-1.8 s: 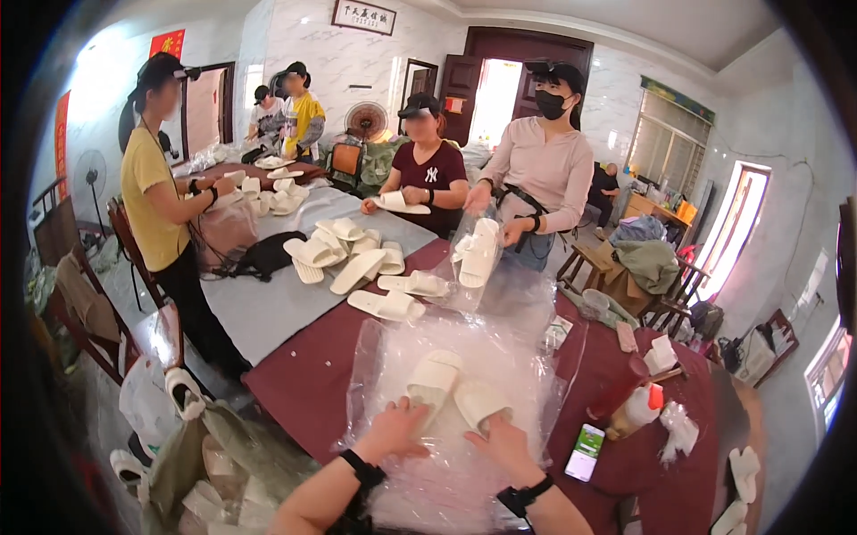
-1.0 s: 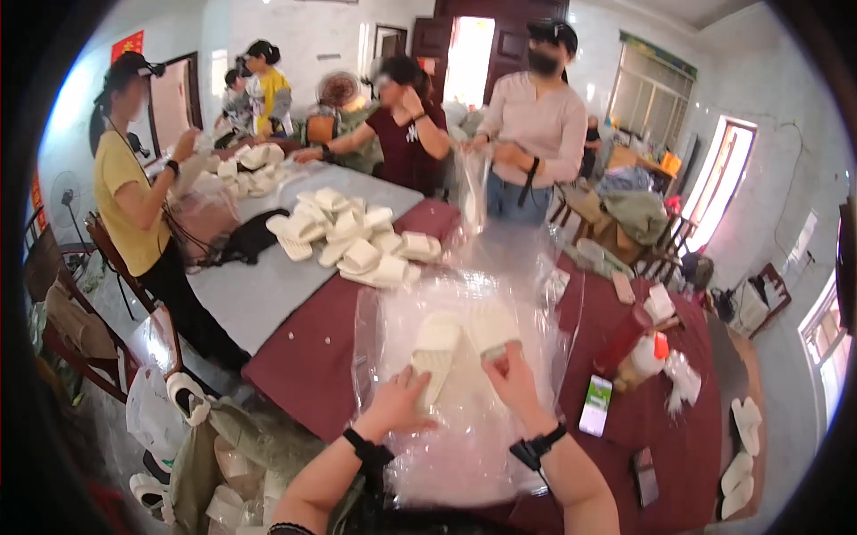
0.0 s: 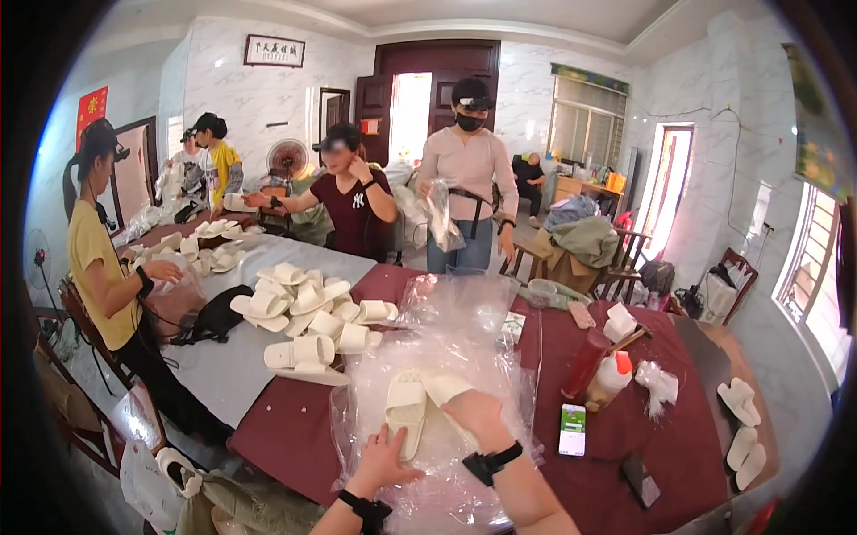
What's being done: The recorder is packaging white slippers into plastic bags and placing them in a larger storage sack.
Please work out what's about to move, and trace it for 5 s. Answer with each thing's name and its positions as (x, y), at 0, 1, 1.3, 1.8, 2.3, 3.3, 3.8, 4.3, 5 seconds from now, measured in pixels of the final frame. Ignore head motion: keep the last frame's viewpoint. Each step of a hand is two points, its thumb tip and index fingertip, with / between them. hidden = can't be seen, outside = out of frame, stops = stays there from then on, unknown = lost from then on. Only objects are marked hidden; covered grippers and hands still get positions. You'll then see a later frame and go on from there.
white slipper: (406, 412) (464, 388) (540, 401) (490, 482) (472, 493) (476, 464) (466, 452) (437, 460) (414, 421)
white slipper: (454, 400) (501, 369) (559, 384) (516, 440) (513, 465) (514, 438) (509, 433) (475, 438) (456, 414)
left hand: (422, 476)/(402, 429) (417, 484)/(402, 439) (413, 444)/(400, 402) (430, 472)/(428, 443) (419, 437)/(424, 440) (451, 478)/(471, 450) (461, 503)/(476, 469) (516, 483)/(536, 458) (449, 512)/(453, 471)
right hand: (439, 407)/(459, 404) (483, 384)/(488, 387) (560, 400)/(557, 390) (516, 474)/(514, 457) (488, 491)/(495, 482) (494, 459)/(503, 461) (484, 456)/(493, 453) (471, 447)/(481, 447) (437, 472)/(436, 443)

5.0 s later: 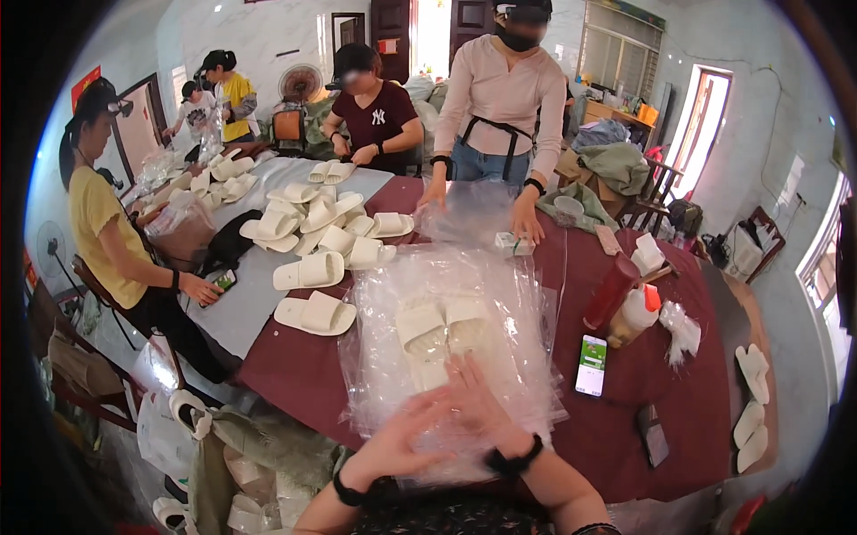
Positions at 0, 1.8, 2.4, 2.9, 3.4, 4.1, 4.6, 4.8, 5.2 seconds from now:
white slipper: (423, 341) (423, 341) (434, 333) (410, 351) (253, 355) (247, 483) (247, 480) hidden hidden
white slipper: (469, 332) (469, 332) (468, 327) (451, 343) (304, 335) (280, 491) hidden hidden hidden
clear plastic bag: (449, 354) (450, 359) (445, 339) (432, 341) (288, 356) (270, 500) (258, 495) hidden hidden
left hand: (451, 452)/(459, 404) (403, 401)/(389, 401) (413, 371)/(420, 360) (427, 385)/(436, 377) (291, 428)/(283, 405) (271, 512)/(268, 510) (278, 509)/(245, 511) (253, 477)/(210, 463) (299, 348)/(279, 320)
right hand: (445, 400)/(445, 368) (521, 383)/(525, 366) (479, 391)/(481, 379) (482, 389)/(476, 379) (468, 401)/(475, 368) (479, 398)/(482, 363) (469, 403)/(478, 369) stops

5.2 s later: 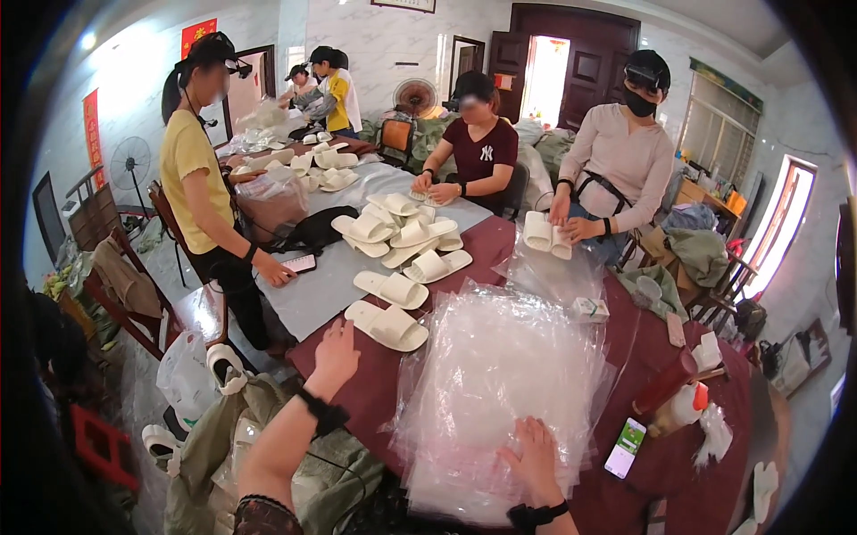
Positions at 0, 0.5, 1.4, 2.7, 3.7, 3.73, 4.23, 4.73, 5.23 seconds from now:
pair of white slippers: (388, 308) (395, 313) (370, 318) (527, 390) (527, 390) (527, 390) (527, 390) (527, 390) (518, 389)
clear plastic bag: (498, 399) (498, 399) (498, 399) (493, 410) (485, 415) (485, 416) (491, 410) stops
stack of clear plastic bags: (498, 401) (498, 401) (498, 401) (495, 414) (486, 418) (487, 419) (492, 414) stops
left hand: (358, 354)/(348, 322) (395, 323)/(384, 295) (359, 313)/(357, 311) (449, 378)/(420, 345) (422, 421)/(397, 388) (423, 422)/(397, 388) (438, 395)/(414, 358) (451, 459)/(461, 411) (452, 473)/(460, 430)
right hand: (502, 451)/(522, 424) (505, 455)/(525, 427) (492, 452)/(514, 427) (557, 387)/(589, 377) (551, 416)/(572, 392) (551, 413)/(574, 389) (555, 418)/(568, 408) (534, 416)/(552, 401) (512, 385)/(522, 394)

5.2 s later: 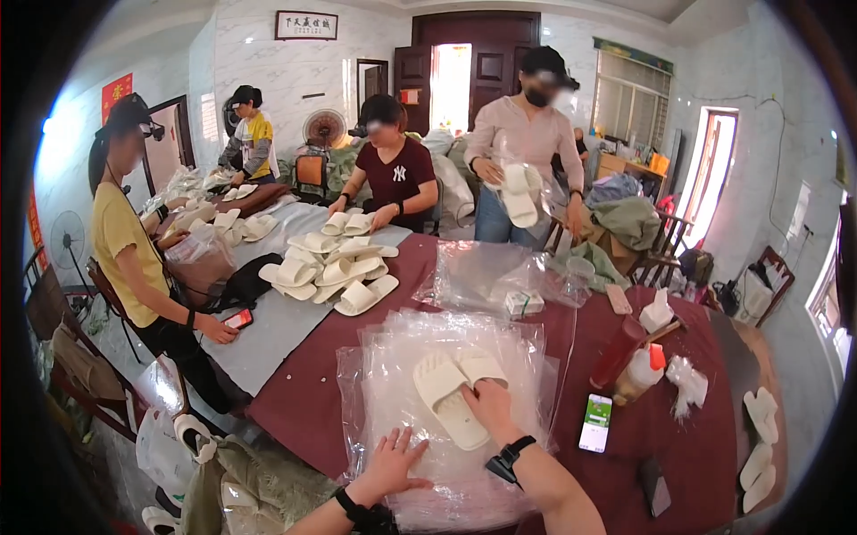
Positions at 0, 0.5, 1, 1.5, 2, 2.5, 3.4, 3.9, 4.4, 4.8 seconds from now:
pair of white slippers: (462, 392) (560, 406) (532, 464) (487, 474) (513, 461) (508, 462) (492, 419) (463, 410) (473, 407) (465, 406)
clear plastic bag: (449, 415) (449, 415) (449, 415) (450, 410) (446, 416) (454, 417) (460, 420) (450, 420) (467, 425) (465, 427)
left hand: (431, 484)/(426, 442) (433, 428)/(431, 388) (448, 467)/(453, 430) (436, 427)/(451, 422) (439, 461)/(447, 419) (441, 452)/(461, 425) (478, 490)/(512, 471) (510, 483)/(530, 448) (469, 471)/(453, 414) (456, 472)/(459, 443)
right hand: (464, 388)/(476, 395) (585, 407)/(582, 400) (551, 468)/(547, 452) (497, 494)/(497, 477) (516, 470)/(526, 467) (507, 468)/(516, 461) (501, 432)/(506, 427) (464, 431)/(470, 431) (485, 417)/(487, 418) (475, 398)/(481, 405)

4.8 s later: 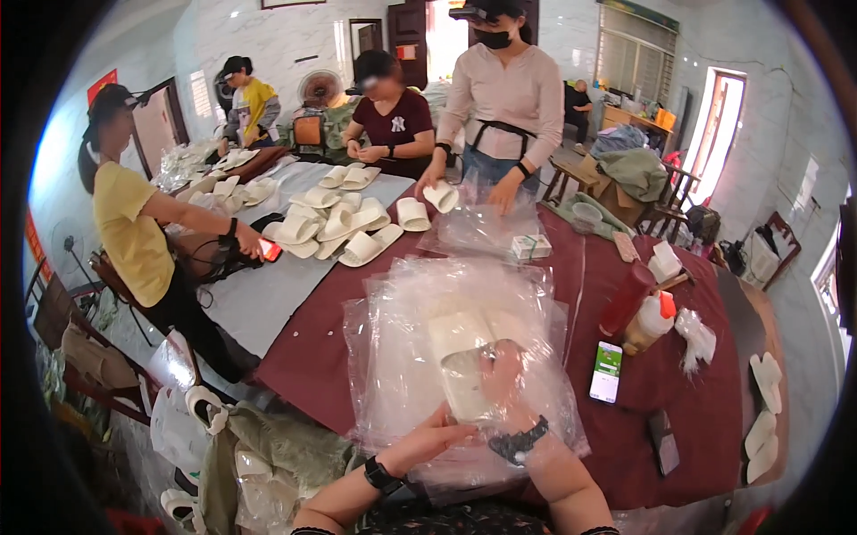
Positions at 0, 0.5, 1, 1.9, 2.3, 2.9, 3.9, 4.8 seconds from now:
pair of white slippers: (479, 354) (463, 343) (469, 343) (469, 343) (472, 337) (467, 348) stops
clear plastic bag: (479, 377) (463, 366) (476, 371) (466, 371) (471, 366) (467, 367) (464, 360) (469, 356)
left hand: (470, 426)/(473, 396) (437, 394)/(457, 392) (409, 379)/(429, 386) (397, 419)/(392, 415) (390, 381)/(390, 376) (391, 405)/(393, 396) (423, 398)/(405, 366) (441, 377)/(422, 368)
right hand: (489, 347)/(495, 355) (473, 385)/(477, 355) (573, 389)/(567, 392) (535, 418)/(531, 407) (555, 379)/(557, 375) (554, 408)/(549, 395) (505, 408)/(507, 389) (518, 371)/(507, 370)

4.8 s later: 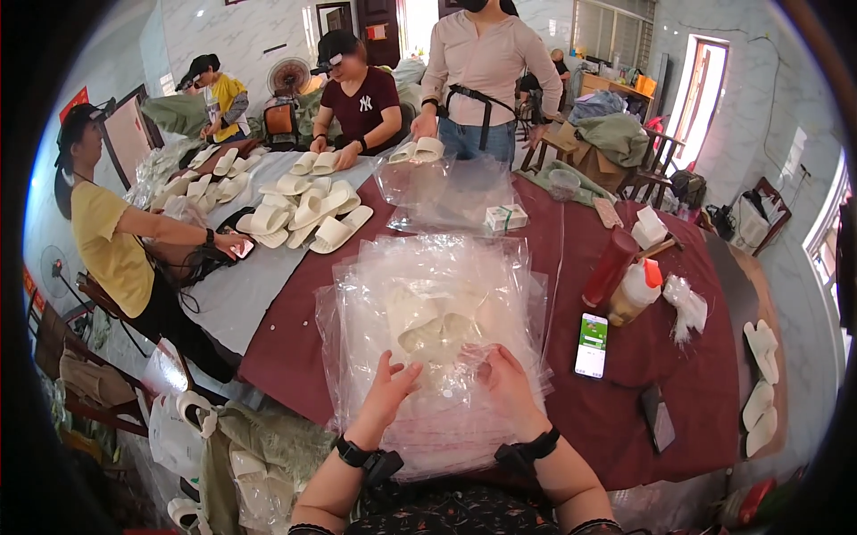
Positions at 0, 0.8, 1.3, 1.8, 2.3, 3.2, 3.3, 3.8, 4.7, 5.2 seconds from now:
pair of white slippers: (439, 329) (424, 341) (369, 319) (214, 501) (277, 508) hidden hidden hidden hidden hidden
clear plastic bag: (439, 337) (427, 348) (381, 331) (218, 506) (282, 511) hidden hidden hidden hidden hidden
left hand: (411, 361)/(394, 353) (416, 378)/(417, 352) (364, 423)/(361, 390) (207, 522)/(197, 505) outside (297, 465)/(277, 424) (303, 464)/(284, 423) (347, 488)/(365, 436) (414, 388)/(398, 334) (369, 347)/(327, 324)
right hand: (490, 350)/(479, 350) (448, 389)/(439, 368) (464, 412)/(470, 374) (468, 408)/(472, 367) (471, 407)/(477, 366) (459, 410)/(469, 371) (460, 410)/(470, 371) (452, 411)/(464, 371) (469, 380)/(481, 340) (488, 323)/(516, 292)

